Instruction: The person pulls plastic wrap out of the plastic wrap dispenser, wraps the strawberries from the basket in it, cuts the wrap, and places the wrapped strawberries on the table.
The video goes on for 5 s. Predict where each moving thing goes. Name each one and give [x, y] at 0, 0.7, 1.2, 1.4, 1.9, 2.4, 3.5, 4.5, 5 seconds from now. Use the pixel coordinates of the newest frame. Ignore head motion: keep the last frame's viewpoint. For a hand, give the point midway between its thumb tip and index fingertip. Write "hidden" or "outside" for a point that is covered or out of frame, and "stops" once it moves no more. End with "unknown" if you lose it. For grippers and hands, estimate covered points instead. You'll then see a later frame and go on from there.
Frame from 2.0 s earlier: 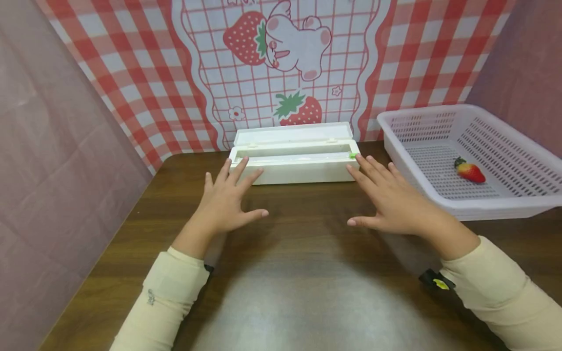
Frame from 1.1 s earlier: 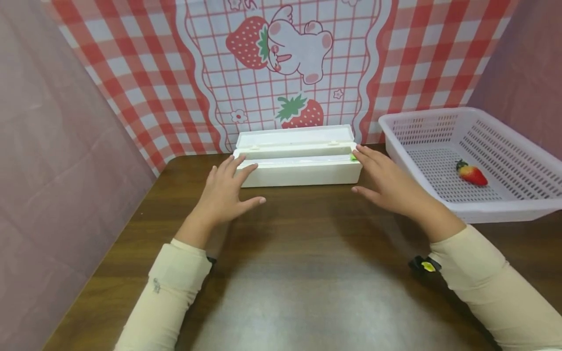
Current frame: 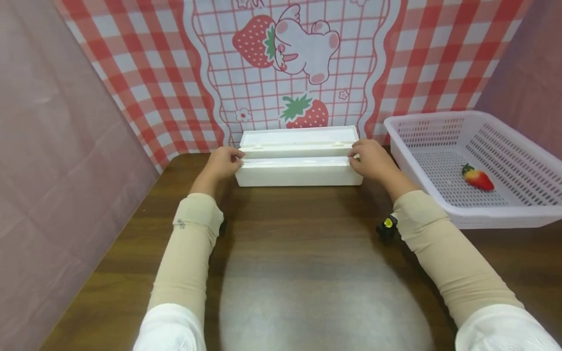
clear plastic wrap sheet: [299, 160] [299, 157] [297, 158] [297, 157] [296, 158] [298, 155] [296, 148] [297, 144] [298, 140]
left hand: [249, 158] [250, 153] [250, 153] [250, 152] [250, 152] [250, 150] [244, 141] [241, 130] [241, 124]
right hand: [354, 158] [353, 154] [350, 156] [350, 153] [351, 154] [353, 150] [354, 136] [359, 126] [360, 120]

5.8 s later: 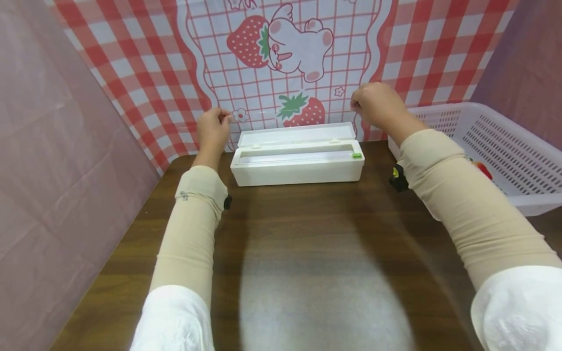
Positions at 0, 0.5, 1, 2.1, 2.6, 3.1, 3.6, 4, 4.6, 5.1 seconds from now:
clear plastic wrap sheet: [294, 134] [293, 131] [294, 126] [294, 119] [294, 116] [293, 113] [293, 109] [293, 106] [293, 101] [292, 98]
left hand: [236, 115] [234, 109] [231, 103] [227, 87] [223, 79] [221, 71] [217, 64] [214, 58] [209, 48] [206, 41]
right hand: [358, 108] [359, 101] [361, 93] [366, 75] [367, 68] [369, 59] [371, 49] [373, 41] [374, 28] [377, 20]

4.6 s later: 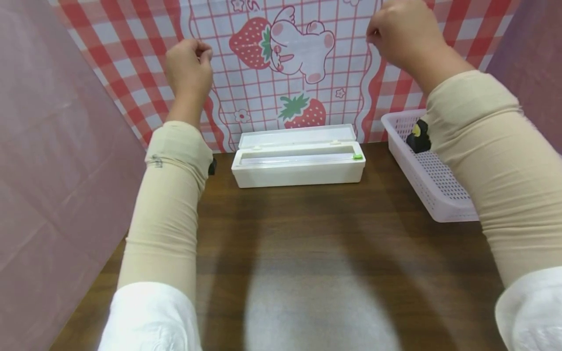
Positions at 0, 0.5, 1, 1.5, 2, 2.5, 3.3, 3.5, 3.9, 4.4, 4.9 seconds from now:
clear plastic wrap sheet: [294, 102] [294, 99] [294, 97] [294, 105] [294, 133] [300, 178] [300, 212] [300, 218] [300, 217] [307, 219] [307, 219]
left hand: [213, 49] [209, 41] [206, 38] [195, 52] [186, 104] [200, 193] [231, 257] [235, 260] [245, 263] [287, 239] [310, 238]
right hand: [376, 31] [378, 23] [382, 18] [389, 43] [394, 102] [402, 194] [375, 263] [376, 270] [372, 276] [386, 244] [433, 182]

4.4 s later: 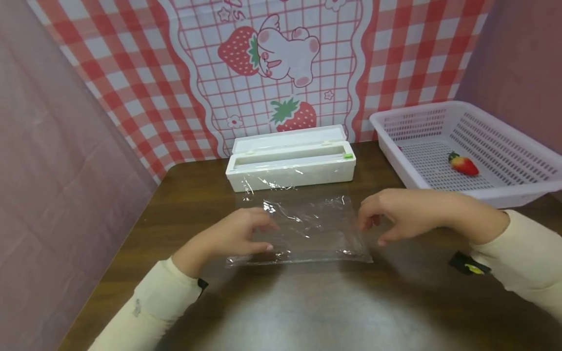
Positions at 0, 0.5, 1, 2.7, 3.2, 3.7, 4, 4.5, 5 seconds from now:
red and yellow strawberry: [464, 165] [464, 165] [464, 165] hidden hidden [450, 147] [443, 137] [429, 135] [399, 153]
left hand: [280, 238] [302, 236] [303, 238] [301, 233] stops
right hand: [374, 239] [416, 177] [431, 148] unknown

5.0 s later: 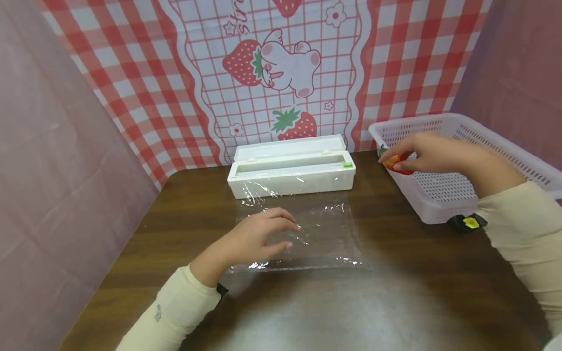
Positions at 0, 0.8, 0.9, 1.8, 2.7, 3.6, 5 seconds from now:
red and yellow strawberry: [397, 162] [337, 198] [331, 204] [295, 238] stops
left hand: [300, 237] [297, 236] [297, 236] [287, 235] [280, 243] [244, 269] [247, 236]
right hand: [391, 168] [336, 204] [330, 210] [297, 243] [303, 238] [369, 264] [356, 227]

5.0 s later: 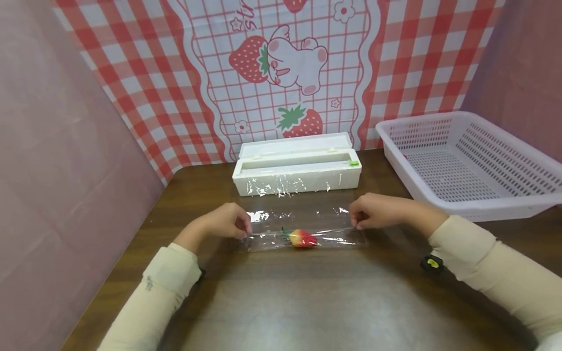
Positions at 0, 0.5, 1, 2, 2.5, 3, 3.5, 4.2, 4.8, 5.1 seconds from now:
clear plastic wrap sheet: [302, 214] [302, 215] [302, 214] [301, 205] [301, 205] [301, 199] [299, 199] [299, 193] [302, 190] [301, 188]
red and yellow strawberry: [302, 239] [302, 239] [302, 239] [304, 237] [305, 231] [304, 224] [304, 221] [302, 209] [304, 203] [302, 202]
left hand: [252, 234] [253, 240] [248, 242] [302, 237] [303, 226] [301, 215] [299, 225] [299, 206] [303, 198] [303, 197]
right hand: [362, 227] [362, 230] [370, 228] [314, 237] [317, 227] [318, 215] [317, 224] [315, 206] [316, 197] [314, 197]

